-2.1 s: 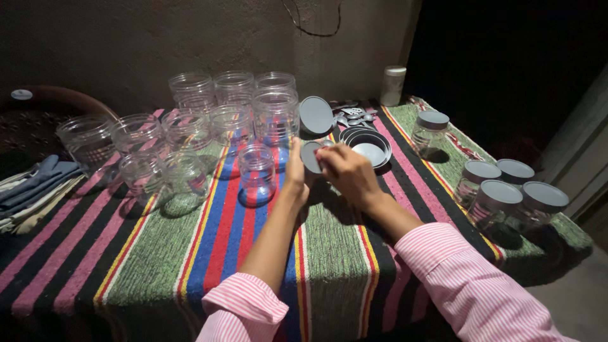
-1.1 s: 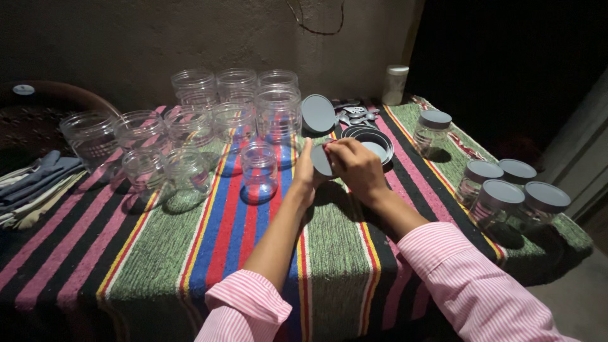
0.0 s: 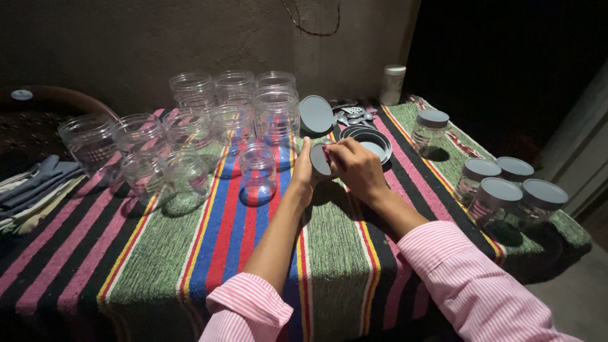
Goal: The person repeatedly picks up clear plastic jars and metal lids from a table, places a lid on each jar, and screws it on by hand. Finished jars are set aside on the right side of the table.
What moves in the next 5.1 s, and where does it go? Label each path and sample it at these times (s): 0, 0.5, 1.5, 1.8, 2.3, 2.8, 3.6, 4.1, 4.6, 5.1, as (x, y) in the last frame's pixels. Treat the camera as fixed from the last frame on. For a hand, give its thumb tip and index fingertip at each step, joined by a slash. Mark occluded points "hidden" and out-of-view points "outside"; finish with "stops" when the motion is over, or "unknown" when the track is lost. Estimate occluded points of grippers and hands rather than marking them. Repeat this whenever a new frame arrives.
small grey jar lid: (322, 159) (325, 158) (330, 156) (319, 151) (326, 152) (319, 156) (315, 152) (315, 146) (245, 147) (272, 151)
small clear plastic jar: (257, 172) (257, 172) (257, 172) (257, 172) (257, 172) (257, 172) (257, 172) (257, 172) (253, 176) (271, 173)
small red cloth: (327, 150) (331, 149) (315, 157) (310, 160) (319, 154) (318, 150) (315, 160) (324, 173) (324, 140) hidden
left hand: (305, 139)/(328, 147) (311, 142)/(328, 146) (321, 142)/(341, 154) (300, 138)/(316, 147) (308, 138)/(327, 145) (303, 144)/(324, 147) (294, 140)/(317, 145) (298, 134)/(314, 139) (271, 154)/(229, 129) (286, 175)/(256, 128)
right hand: (331, 158)/(329, 146) (334, 155)/(333, 145) (335, 153)/(335, 142) (318, 177)/(314, 164) (322, 169)/(319, 157) (331, 163)/(322, 150) (331, 168)/(320, 158) (328, 168)/(318, 160) (320, 131)/(329, 143) (278, 167)/(278, 142)

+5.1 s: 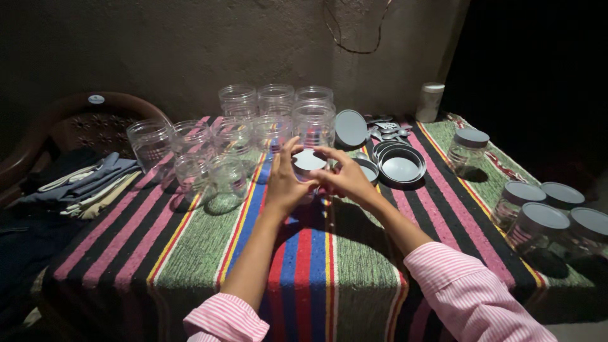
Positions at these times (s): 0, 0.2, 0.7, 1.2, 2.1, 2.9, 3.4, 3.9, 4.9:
small grey jar lid: (310, 161) (320, 160) (330, 156) (328, 163) (327, 167) (324, 168) (322, 169) (319, 170) (320, 175)
small clear plastic jar: (308, 181) (315, 181) (307, 165) (306, 164) (308, 168) (305, 169) (304, 170) (302, 170) (302, 176)
left hand: (320, 183)/(296, 138) (327, 184)/(302, 135) (300, 160)/(286, 150) (279, 150)/(292, 155) (288, 154)/(296, 155) (284, 155)/(296, 157) (284, 155)/(296, 161) (280, 155)/(295, 162) (279, 160)/(297, 174)
right hand: (315, 175)/(316, 152) (315, 176)/(323, 151) (336, 162)/(334, 149) (327, 180)/(335, 151) (325, 184)/(334, 154) (323, 175)/(330, 158) (328, 189)/(327, 152) (325, 192)/(319, 150) (326, 195)/(320, 156)

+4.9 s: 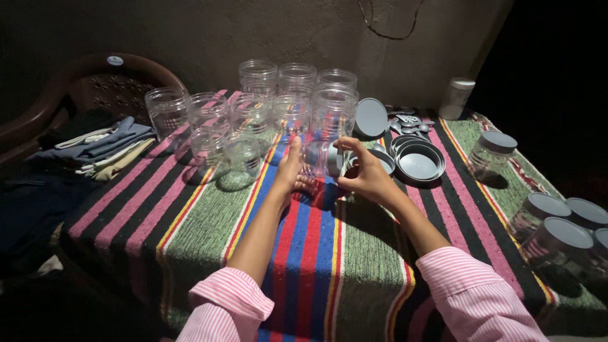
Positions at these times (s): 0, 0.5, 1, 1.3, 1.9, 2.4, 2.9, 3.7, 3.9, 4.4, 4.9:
small grey jar lid: (335, 160) (336, 161) (335, 163) (337, 162) (353, 154) (337, 159) (342, 161) (346, 172) (342, 167) (334, 154) (340, 161)
small clear plastic jar: (316, 159) (317, 161) (316, 161) (318, 162) (329, 155) (319, 159) (325, 161) (332, 170) (323, 166) (328, 171) (329, 172)
small red cloth: hidden (351, 173) (352, 173) hidden hidden hidden hidden (347, 145) (327, 138) (340, 143) (349, 158)
left hand: (294, 140)/(310, 157) (296, 141)/(310, 167) (296, 142)/(311, 169) (298, 144)/(311, 170) (329, 163)/(314, 133) (322, 165)/(321, 136) (328, 165)/(327, 139) (351, 188)/(341, 156) (336, 176)/(314, 144) (340, 179)/(321, 140) (341, 181)/(331, 145)
right hand: (339, 181)/(338, 140) (342, 185)/(331, 149) (330, 181)/(332, 142) (331, 176)/(343, 140) (355, 155)/(355, 145) (334, 178)/(336, 140) (341, 156)/(348, 144) (351, 154)/(349, 135) (334, 167)/(323, 146) (341, 168)/(337, 149) (347, 157)/(348, 142)

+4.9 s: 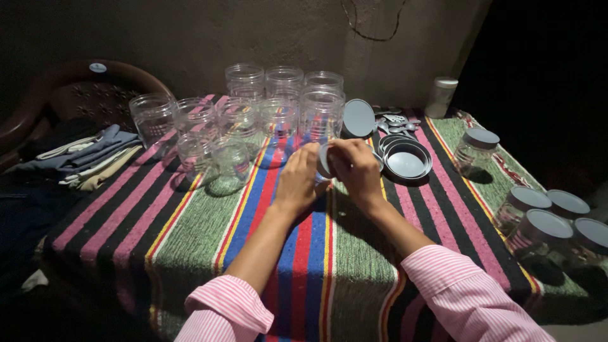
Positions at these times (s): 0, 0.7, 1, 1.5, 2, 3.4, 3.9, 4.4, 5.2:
small grey jar lid: (327, 161) (320, 152) (332, 171) (320, 158) (314, 152) (312, 141) (320, 145) (296, 136) (286, 128)
small clear plastic jar: (316, 171) (312, 175) (313, 174) (315, 172) (308, 172) (313, 167) (318, 172) (295, 162) (291, 153)
small red cloth: (335, 157) (314, 170) (337, 148) (323, 154) (315, 164) (334, 149) (339, 144) (306, 169) (304, 172)
left hand: (329, 180)/(317, 144) (319, 177)/(306, 141) (321, 181)/(324, 148) (322, 180)/(315, 143) (320, 172)/(302, 137) (306, 149)/(304, 141) (311, 151)/(316, 146) (277, 141)/(287, 145) (280, 135)/(288, 136)
right hand: (333, 156)/(334, 141) (313, 172)/(319, 154) (331, 148)/(341, 136) (323, 163)/(326, 146) (316, 166)/(316, 152) (332, 162)/(334, 141) (338, 153)/(340, 134) (309, 173)/(305, 160) (302, 178)/(300, 166)

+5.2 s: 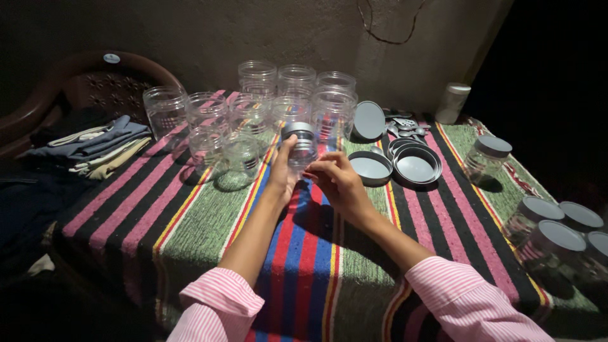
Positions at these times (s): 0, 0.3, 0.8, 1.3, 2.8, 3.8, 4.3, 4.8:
small grey jar lid: (298, 130) (335, 145) (306, 132) (329, 143) (324, 147) (301, 134) (308, 135) (307, 140)
small clear plastic jar: (302, 155) (330, 172) (307, 159) (327, 172) (323, 173) (304, 158) (311, 161) (320, 161)
small red cloth: (315, 174) (359, 145) (322, 171) (349, 151) (347, 151) (320, 169) (331, 161) (337, 154)
left hand: (293, 136)/(300, 138) (320, 151)/(341, 158) (288, 140)/(307, 142) (322, 153)/(329, 150) (325, 158)/(330, 158) (293, 134)/(311, 142) (288, 140)/(313, 146) (300, 143)/(320, 147)
right hand: (313, 180)/(312, 168) (359, 151)/(356, 135) (325, 169)/(324, 154) (346, 161)/(344, 143) (346, 158)/(341, 143) (320, 174)/(317, 161) (331, 167)/(328, 152) (338, 159)/(338, 152)

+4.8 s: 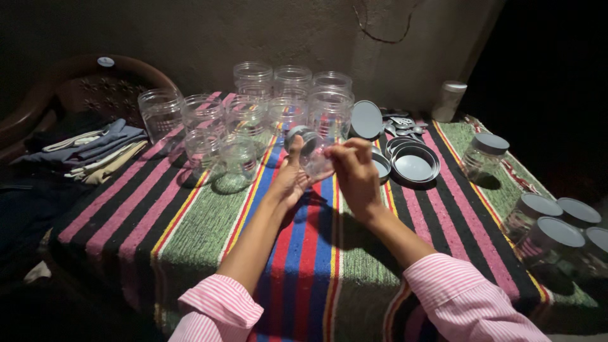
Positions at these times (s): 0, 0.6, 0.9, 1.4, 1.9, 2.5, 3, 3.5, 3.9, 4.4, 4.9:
small grey jar lid: (300, 139) (381, 116) (480, 128) (476, 139) (467, 139) (467, 139) (467, 139) (467, 139) (467, 139) (467, 139) hidden
small clear plastic jar: (314, 160) (389, 139) (483, 151) (473, 158) (461, 158) (461, 158) (461, 158) (461, 158) (461, 158) (461, 158) hidden
small red cloth: (331, 152) (441, 143) hidden hidden hidden (434, 179) hidden hidden hidden hidden hidden
medium grey jar lid: (415, 164) (415, 164) (415, 164) (415, 164) (391, 164) (399, 177) (394, 182) (375, 145) (383, 186) (389, 201) (389, 201)
large grey jar lid: (415, 161) (415, 161) (415, 161) (415, 161) (389, 164) (395, 179) (389, 184) (383, 183) (403, 172) (407, 184) (407, 184)
left hand: (294, 142)/(315, 146) (382, 137)/(351, 124) (472, 155)/(444, 120) (453, 173)/(436, 133) (420, 175)/(409, 154) (393, 182)/(380, 160) (375, 170)/(373, 166) (350, 135)/(347, 137) (368, 169)/(361, 168) (364, 157)/(357, 155) (369, 162)/(362, 158)
right hand: (332, 158)/(331, 150) (437, 150)/(439, 136) (434, 193)/(443, 189) (445, 190)/(452, 187) (441, 187)/(449, 185) (431, 183)/(437, 179) (417, 185)/(423, 173) (409, 190)/(403, 174) (418, 182)/(423, 179) (399, 119)/(406, 120) (374, 123)/(369, 117)

